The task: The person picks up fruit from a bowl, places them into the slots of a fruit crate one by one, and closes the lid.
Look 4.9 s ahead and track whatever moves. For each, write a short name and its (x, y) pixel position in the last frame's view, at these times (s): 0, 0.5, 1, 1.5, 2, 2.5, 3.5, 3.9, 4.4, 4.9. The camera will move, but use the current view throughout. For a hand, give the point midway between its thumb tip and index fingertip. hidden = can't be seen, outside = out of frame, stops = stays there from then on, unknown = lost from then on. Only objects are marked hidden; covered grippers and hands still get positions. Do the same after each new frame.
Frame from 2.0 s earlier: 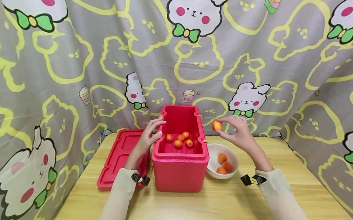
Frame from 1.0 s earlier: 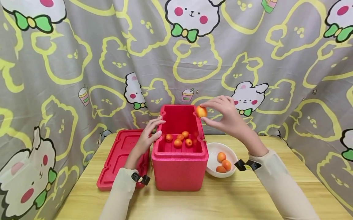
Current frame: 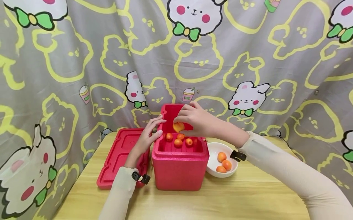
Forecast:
small orange fruit: (179, 126) (170, 142) stops
small orange fruit: (222, 157) (222, 157) (222, 157) (222, 157) (222, 157) (222, 157) (219, 156) (217, 155) (217, 156) (213, 153)
right hand: (178, 130) (173, 126) (178, 125) (203, 120) (218, 140) (220, 153) (217, 157) (216, 157) (216, 158) (212, 156)

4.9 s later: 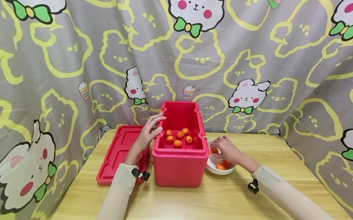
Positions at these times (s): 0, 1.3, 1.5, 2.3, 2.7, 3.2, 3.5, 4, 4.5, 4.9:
small orange fruit: (213, 150) (216, 124) (215, 119) (195, 117) (187, 123) (181, 129) (188, 142) stops
right hand: (211, 153) (216, 125) (216, 121) (194, 119) (185, 126) (180, 133) (180, 132) (196, 127) (214, 143) (219, 162)

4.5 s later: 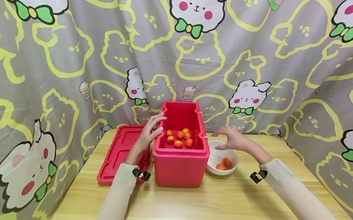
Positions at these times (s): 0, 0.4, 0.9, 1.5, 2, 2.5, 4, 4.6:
small orange fruit: (221, 167) (221, 167) (216, 162) (214, 148) (219, 124) (217, 113) (169, 149) (169, 149)
right hand: (215, 144) (219, 162) (216, 165) (213, 150) (219, 125) (218, 116) (189, 125) (192, 123)

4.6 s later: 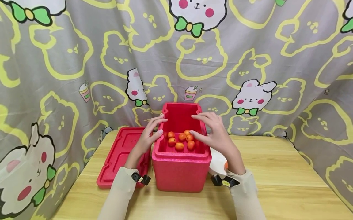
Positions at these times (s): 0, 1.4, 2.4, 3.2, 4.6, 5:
small orange fruit: (227, 166) (227, 166) (226, 161) (221, 159) (216, 121) (204, 122)
right hand: (193, 126) (223, 151) (226, 163) (221, 161) (216, 123) (204, 123)

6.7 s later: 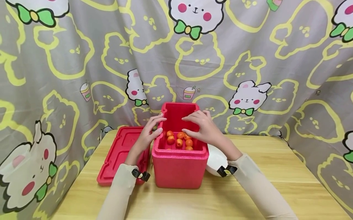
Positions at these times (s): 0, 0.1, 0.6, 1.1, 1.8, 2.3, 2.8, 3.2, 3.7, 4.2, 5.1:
red foam crate lid: (124, 156) (124, 156) (124, 156) (124, 156) (124, 156) (124, 156) (126, 155) (126, 155) (121, 148) (116, 124) (172, 98)
left hand: (163, 125) (164, 125) (163, 118) (148, 106) (105, 117) (106, 136) (112, 151) (111, 155) (106, 150) (97, 131) (152, 103)
right hand: (183, 127) (184, 126) (189, 118) (191, 103) (127, 113) (118, 133) (140, 149) (141, 155) (137, 151) (131, 131) (192, 107)

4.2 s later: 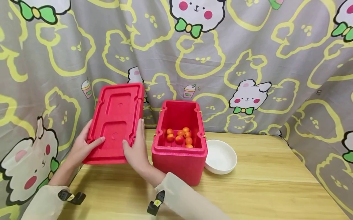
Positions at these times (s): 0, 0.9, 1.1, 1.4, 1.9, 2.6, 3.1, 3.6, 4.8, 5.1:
red foam crate lid: (116, 122) (172, 97) (179, 99) (181, 92) (185, 83) (184, 100) (185, 103) (180, 115) (180, 122) (180, 121)
left hand: (98, 128) (152, 101) (155, 99) (153, 94) (153, 89) (152, 87) (159, 97) (158, 109) unknown
right hand: (131, 128) (192, 106) (201, 105) (207, 102) (214, 94) (215, 93) (211, 98) (204, 111) (202, 118) (202, 117)

